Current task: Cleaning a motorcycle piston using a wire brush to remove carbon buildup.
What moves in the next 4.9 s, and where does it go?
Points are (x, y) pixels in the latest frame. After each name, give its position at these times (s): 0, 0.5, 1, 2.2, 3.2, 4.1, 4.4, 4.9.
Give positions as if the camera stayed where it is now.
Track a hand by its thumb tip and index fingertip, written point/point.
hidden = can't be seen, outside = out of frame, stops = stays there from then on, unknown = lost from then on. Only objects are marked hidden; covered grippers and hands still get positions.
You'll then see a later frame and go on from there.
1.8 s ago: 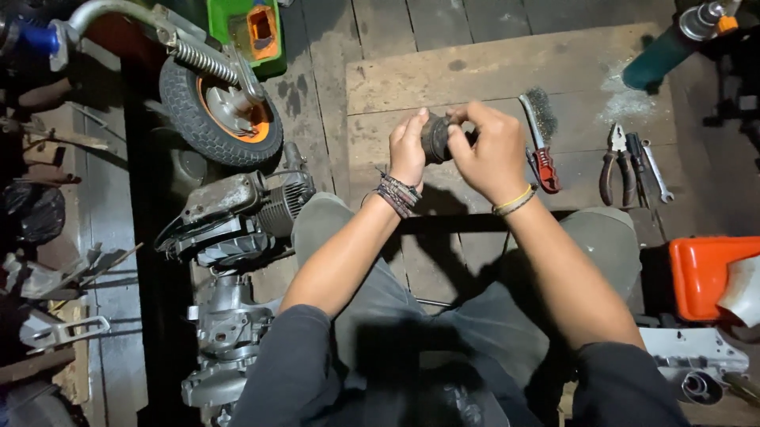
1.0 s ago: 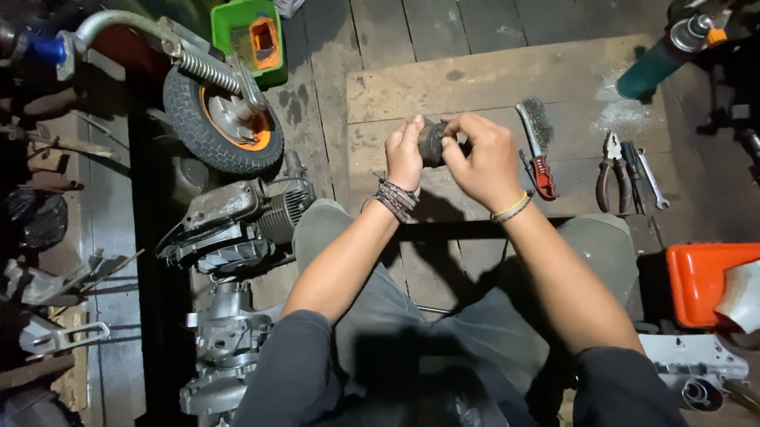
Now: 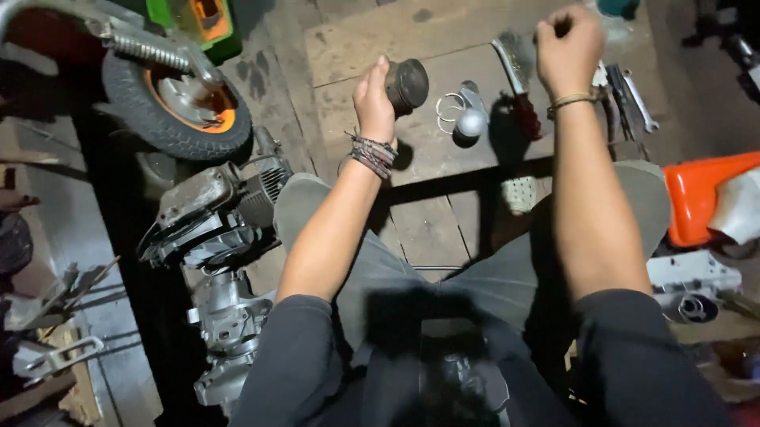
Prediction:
dark motorcycle piston: (407, 85) (442, 91) (479, 71) (392, 80) (400, 101) stops
small thin metal scraper: hidden hidden hidden (506, 55) hidden (420, 91) (416, 92) hidden
left hand: (380, 64)/(392, 65) (420, 66)/(430, 72) (455, 45)/(471, 58) (359, 51)/(374, 63) (371, 68)/(382, 77) (372, 70)/(382, 78) (376, 74)/(386, 77) (372, 77)/(382, 79)
right hand: (546, 25)/(550, 28) (516, 112)/(522, 99) (564, 104)/(562, 94) (508, 75)/(511, 62) (419, 101)/(436, 119) (427, 94)/(425, 90) (424, 98)/(422, 94) (419, 95)/(420, 96)

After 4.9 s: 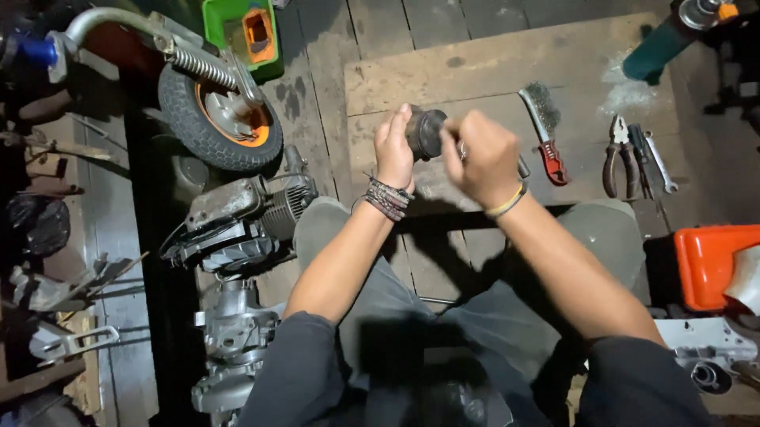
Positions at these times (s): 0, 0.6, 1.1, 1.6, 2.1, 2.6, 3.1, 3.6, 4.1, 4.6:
dark motorcycle piston: (426, 133) (429, 137) (438, 148) (438, 151) (434, 139) (434, 130) (438, 138) (434, 140) (433, 147) (435, 136)
small thin metal scraper: hidden hidden (481, 110) (467, 106) (452, 122) (467, 112) (456, 118) (455, 123) (453, 128) (451, 133)
left hand: (404, 108)/(412, 110) (410, 108)/(417, 120) (424, 117)/(437, 133) (429, 111)/(435, 131) (425, 101)/(435, 125) (411, 100)/(423, 112) (423, 107)/(428, 118) (418, 112)/(421, 125) (422, 113)/(421, 122) (424, 106)/(423, 118)
right hand: (446, 127)/(447, 129) (457, 119)/(472, 128) (486, 112)/(491, 114) (473, 111)/(473, 114) (452, 129)/(455, 131) (473, 117)/(472, 112) (461, 122)/(463, 120) (449, 132)/(455, 136) stops

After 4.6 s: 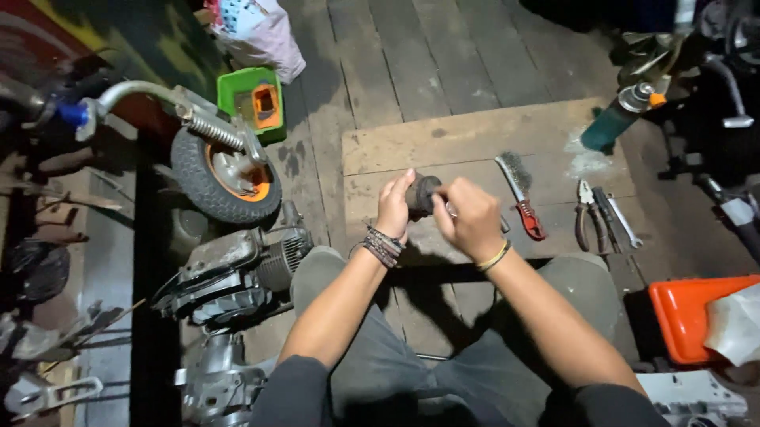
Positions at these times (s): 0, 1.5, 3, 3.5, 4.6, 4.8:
small thin metal scraper: (437, 192) (439, 186) (435, 189) (436, 189) (440, 196) (451, 168)
right hand: (436, 194)/(437, 193) (439, 189)/(441, 191) (434, 193)/(436, 192) (437, 193)/(441, 192) (442, 201)/(440, 195) (457, 176)/(457, 172)

